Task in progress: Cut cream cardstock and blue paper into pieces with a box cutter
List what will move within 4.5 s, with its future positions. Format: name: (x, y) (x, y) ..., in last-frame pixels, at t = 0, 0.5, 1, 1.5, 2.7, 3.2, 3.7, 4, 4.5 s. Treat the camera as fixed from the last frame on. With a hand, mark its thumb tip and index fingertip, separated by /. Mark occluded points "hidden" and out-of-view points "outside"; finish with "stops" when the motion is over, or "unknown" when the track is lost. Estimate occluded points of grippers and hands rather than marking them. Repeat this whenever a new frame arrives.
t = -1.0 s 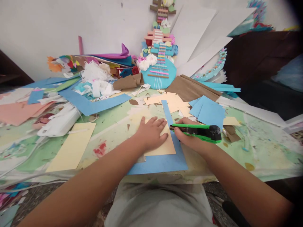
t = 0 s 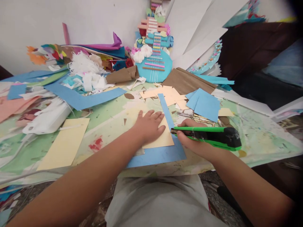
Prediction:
green box cutter: (208, 136) (215, 144) (223, 155) (229, 162) (182, 115) (159, 120) (160, 111) (165, 100) (167, 118)
small cream cardstock rectangle: (160, 137) (160, 137) (160, 137) (160, 137) (142, 138) (116, 130) (72, 88) (71, 105) (84, 160)
notched blue paper sheet: (166, 153) (166, 153) (166, 153) (166, 153) (161, 145) (150, 145) (148, 144) (139, 119) (137, 137)
right hand: (178, 132)/(180, 134) (180, 137)/(182, 139) (183, 145)/(184, 146) (186, 148)/(187, 149) (168, 113)/(166, 107) (151, 117)/(148, 113) (151, 115)/(147, 106) (153, 106)/(157, 97) (147, 117)/(145, 108)

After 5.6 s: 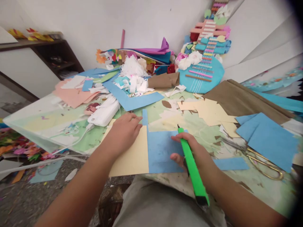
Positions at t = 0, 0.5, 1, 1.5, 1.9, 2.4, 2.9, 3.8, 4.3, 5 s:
green box cutter: (192, 167) (188, 169) (193, 167) (186, 170) (184, 171) (191, 180) (204, 189) (204, 190) (207, 167) (212, 134)
small cream cardstock rectangle: (133, 154) (139, 145) (151, 154) (146, 158) (146, 158) (150, 149) (149, 152) stops
notched blue paper sheet: (166, 151) (166, 153) (174, 154) (171, 152) (171, 152) (175, 155) (178, 162) (178, 161) (179, 167) (179, 167)
left hand: (142, 126)/(143, 122) (153, 159)/(150, 140) (155, 167)/(159, 155) (88, 154)/(87, 148) (80, 143)/(78, 146) (160, 163)/(153, 140) (157, 168)/(154, 143) (160, 169)/(156, 146) (160, 167)/(158, 145) (160, 166)/(160, 143)
right hand: (170, 156)/(172, 140) (170, 160)/(172, 141) (175, 161)/(175, 141) (173, 165)/(170, 148) (172, 167)/(169, 148) (180, 176)/(177, 153) (188, 180)/(186, 158) (188, 180)/(185, 162) unknown

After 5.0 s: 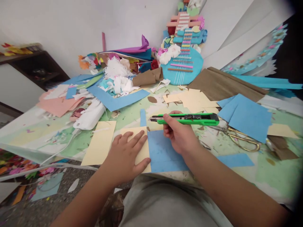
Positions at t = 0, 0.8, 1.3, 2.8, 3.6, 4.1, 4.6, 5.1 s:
green box cutter: (187, 119) (180, 129) (177, 130) (182, 164) (187, 184) (182, 149) (161, 142) (159, 140)
small cream cardstock rectangle: (135, 146) (135, 146) (135, 146) (135, 146) (135, 146) (129, 148) (129, 152) (129, 153)
notched blue paper sheet: (166, 152) (166, 152) (166, 152) (166, 152) (166, 152) (163, 154) (159, 152) (160, 155)
left hand: (147, 158)/(147, 137) (148, 158)/(146, 135) (143, 150)/(146, 134) (141, 149)/(146, 135) (142, 149)/(146, 135) (134, 148)/(139, 134) (145, 143)/(148, 130) (147, 146)/(148, 129)
right hand: (165, 113)/(168, 115) (154, 130)/(157, 128) (151, 130)/(156, 129) (150, 164)/(156, 162) (150, 178)/(158, 178) (160, 141)/(161, 129) (152, 139)/(149, 126) (151, 133)/(149, 125)

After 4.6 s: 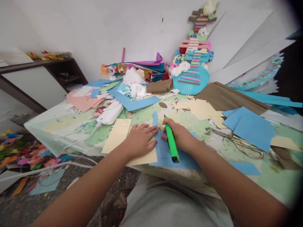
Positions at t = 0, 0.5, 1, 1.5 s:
green box cutter: (171, 141) (170, 140) (171, 139) (177, 143)
left hand: (157, 141)/(159, 131) (158, 144)/(160, 130) (162, 152)/(159, 130) (162, 152)/(160, 130)

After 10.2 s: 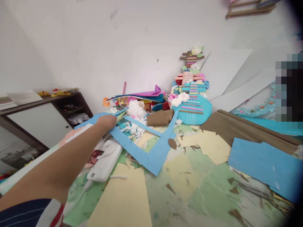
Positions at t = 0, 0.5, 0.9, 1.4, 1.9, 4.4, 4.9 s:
large cream cardstock sheet: (120, 117) (123, 119) (128, 122) (149, 135) (253, 187) (234, 216) outside
blue paper rectangle: (246, 158) (246, 158) (246, 158) (246, 158) (246, 158) outside (269, 181)

